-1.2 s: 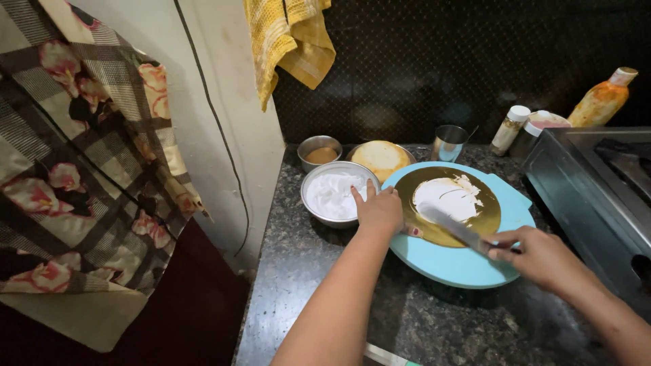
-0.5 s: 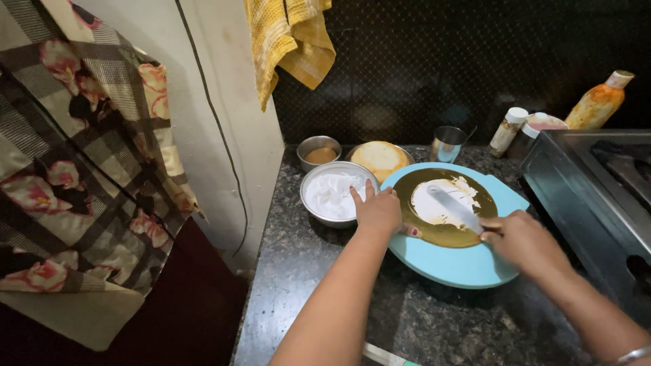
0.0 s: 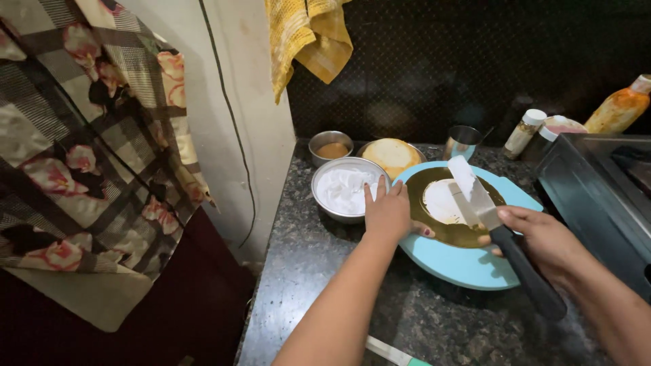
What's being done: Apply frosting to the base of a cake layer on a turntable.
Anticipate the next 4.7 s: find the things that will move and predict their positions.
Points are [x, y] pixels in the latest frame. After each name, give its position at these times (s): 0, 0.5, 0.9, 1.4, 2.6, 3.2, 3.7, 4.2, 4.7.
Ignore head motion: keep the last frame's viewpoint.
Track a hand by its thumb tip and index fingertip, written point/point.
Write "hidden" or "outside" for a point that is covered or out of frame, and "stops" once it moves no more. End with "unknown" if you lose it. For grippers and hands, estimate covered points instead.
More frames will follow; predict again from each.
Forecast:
offset spatula with black handle: [496, 228] [443, 198] [405, 189] [370, 168] [350, 169] [344, 168] [342, 198] stops
left hand: [429, 237]/[400, 184] [393, 187]/[380, 166] [390, 165]/[379, 160] [367, 163]/[357, 162] [362, 173]/[356, 164] [367, 163]/[357, 168] [393, 150]/[384, 152] [407, 139]/[383, 141] [403, 133]/[377, 136]
right hand: [503, 209]/[488, 215] [446, 181]/[435, 182] [401, 176]/[391, 171] [373, 169]/[361, 173] [350, 174]/[338, 181] [363, 170]/[351, 177] [392, 155]/[381, 156] [406, 143]/[408, 146] [403, 148]/[412, 147]

